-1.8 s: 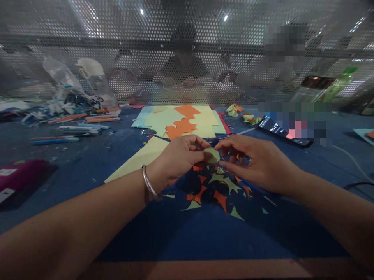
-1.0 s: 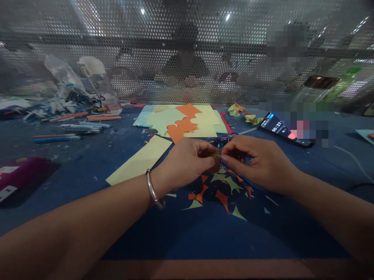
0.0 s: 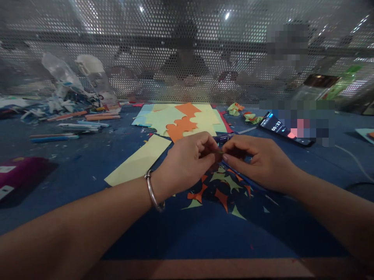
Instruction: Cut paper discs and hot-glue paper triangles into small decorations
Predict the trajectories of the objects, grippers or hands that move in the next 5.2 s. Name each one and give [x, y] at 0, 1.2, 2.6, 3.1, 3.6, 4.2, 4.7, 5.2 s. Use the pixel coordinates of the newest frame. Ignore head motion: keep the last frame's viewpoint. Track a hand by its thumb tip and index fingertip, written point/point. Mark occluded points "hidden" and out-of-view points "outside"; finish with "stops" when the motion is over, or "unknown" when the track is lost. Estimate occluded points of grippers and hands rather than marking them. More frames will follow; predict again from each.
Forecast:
small green paper disc: [219, 153] [214, 162] [215, 147] [218, 146] [222, 146] [220, 148] [218, 152] [221, 149]
left hand: [216, 158]/[215, 156] [216, 168]/[206, 169] [217, 146]/[211, 149] [220, 147]/[219, 148] [231, 154]/[225, 148] [223, 155]/[225, 150] [219, 157]/[220, 144] [225, 154]/[220, 140]
right hand: [226, 157]/[225, 161] [226, 166]/[227, 170] [225, 157]/[220, 155] [223, 155]/[223, 157] [226, 152]/[228, 154] [222, 153]/[226, 152] [220, 157]/[225, 155] [220, 155]/[228, 155]

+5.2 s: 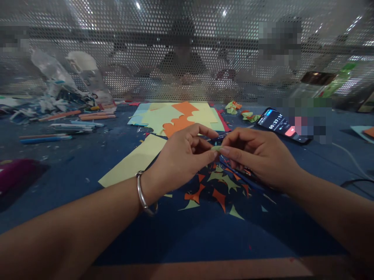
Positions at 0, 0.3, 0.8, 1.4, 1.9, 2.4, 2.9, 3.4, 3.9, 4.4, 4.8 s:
small orange paper disc: hidden hidden hidden [205, 149] [215, 147] [214, 146] [211, 144] [215, 142] [214, 144] [216, 143] [213, 145]
left hand: [222, 154]/[217, 139] [220, 152]/[222, 148] [195, 163]/[205, 159] [198, 154]/[205, 154] [216, 150]/[209, 148] [214, 150]/[207, 141] [210, 148]/[205, 140] [214, 146]/[208, 139] [216, 147]/[211, 139] [217, 149]/[205, 135] [217, 146]/[202, 139]
right hand: [216, 155]/[224, 155] [219, 154]/[225, 155] [222, 147]/[226, 153] [222, 151]/[223, 155] [222, 152]/[222, 156] [222, 153]/[222, 157] [218, 155]/[218, 153] [222, 148]/[221, 152] stops

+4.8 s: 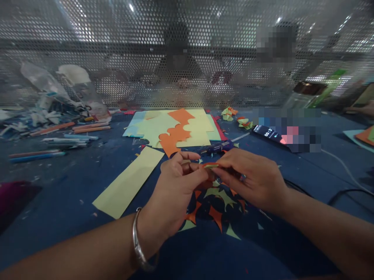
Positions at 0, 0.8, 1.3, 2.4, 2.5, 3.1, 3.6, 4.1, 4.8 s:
small green paper disc: [210, 167] [203, 173] [215, 175] [206, 170] [205, 168] [193, 157] [193, 157] [195, 157] [198, 158]
small orange paper disc: [208, 165] [200, 171] hidden [204, 162] [203, 160] [191, 151] [190, 150] [194, 151] [194, 151]
blue hot glue gun: [219, 148] [219, 148] [219, 148] [219, 148] [219, 148] [226, 145] [227, 139] [233, 132] [233, 131]
left hand: [212, 168]/[197, 157] [201, 175]/[193, 167] [209, 183]/[218, 166] [200, 168]/[204, 163] [199, 167]/[203, 162] [192, 157]/[191, 152] [190, 156]/[189, 152] [193, 157]/[192, 152] [193, 157]/[188, 154]
right hand: [217, 171]/[217, 174] [213, 179]/[208, 173] [225, 160]/[225, 168] [250, 161]/[257, 165] [253, 168]/[260, 169] [226, 156]/[240, 154] [233, 150]/[240, 146] [244, 148]/[251, 141] [245, 146]/[252, 140]

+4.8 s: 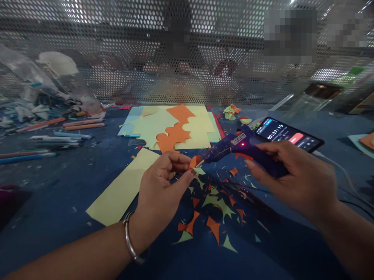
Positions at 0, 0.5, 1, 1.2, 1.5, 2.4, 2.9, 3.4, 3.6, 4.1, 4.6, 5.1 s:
small green paper disc: [198, 170] [197, 169] [197, 168] [197, 168] [203, 174] [210, 187] [211, 186] [215, 188] [213, 187] hidden hidden hidden
small orange paper disc: [195, 162] [195, 161] [195, 161] [195, 162] [202, 168] [210, 182] [210, 183] [211, 186] [210, 186] [217, 191] [215, 188] [214, 185]
blue hot glue gun: [238, 143] [240, 142] [240, 143] [239, 142] [235, 145] [227, 156] stops
left hand: [193, 169]/[187, 164] [192, 169]/[190, 165] [194, 168]/[189, 167] [194, 168]/[189, 166] [203, 173]/[195, 171] [209, 190]/[206, 186] [212, 189]/[206, 183] [222, 203]/[217, 182] [217, 196]/[212, 185] [219, 187]/[207, 192] [216, 184]/[204, 191] [212, 186]/[208, 189]
right hand: [250, 159]/[258, 152] [251, 160]/[257, 152] [250, 159]/[257, 151] [250, 159]/[257, 152] [245, 159]/[253, 155] [218, 193]/[218, 183] [222, 185]/[219, 190] [224, 182]/[223, 187] [224, 185]/[222, 190] [223, 189]/[221, 195] [221, 189]/[220, 195] [223, 186]/[224, 192]

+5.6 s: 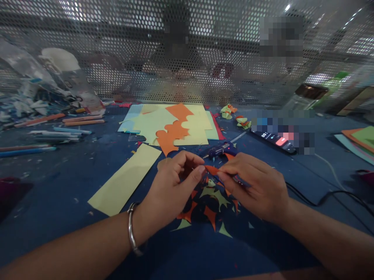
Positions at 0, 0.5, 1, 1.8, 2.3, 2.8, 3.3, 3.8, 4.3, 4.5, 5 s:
small orange paper disc: [212, 170] [207, 175] [207, 177] [212, 176] [209, 175] [209, 176] [209, 175] [209, 178] [211, 179] stops
left hand: [204, 166]/[202, 166] [207, 165]/[201, 172] [209, 167]/[204, 171] [214, 176]/[208, 173] [211, 175]/[205, 175] [214, 178]/[204, 177] [212, 176]/[204, 178] [212, 176]/[205, 177] [214, 183]/[206, 181] [212, 175]/[209, 179] [195, 168]/[200, 153]
right hand: [222, 175]/[220, 179] [216, 180]/[215, 180] [212, 186]/[214, 180] [213, 186]/[215, 182] [211, 189]/[213, 183] [211, 189]/[213, 184] [212, 190]/[213, 185] [213, 185]/[214, 184] [215, 183]/[213, 184] [219, 180]/[216, 184] [222, 174]/[220, 180]

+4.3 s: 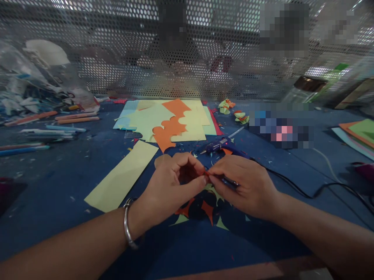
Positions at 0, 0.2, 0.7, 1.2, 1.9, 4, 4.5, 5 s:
small orange paper disc: [207, 175] [209, 174] [208, 172] [208, 171] [209, 173] [211, 171] [211, 172] [215, 168]
left hand: [210, 179]/[203, 177] [208, 171]/[206, 175] [192, 164]/[196, 148] [207, 175]/[207, 167] [207, 175]/[208, 168] unknown
right hand: [212, 179]/[209, 179] [216, 175]/[212, 180] [219, 170]/[217, 176] [218, 170]/[217, 176] [218, 172]/[216, 177] [223, 167]/[221, 173] stops

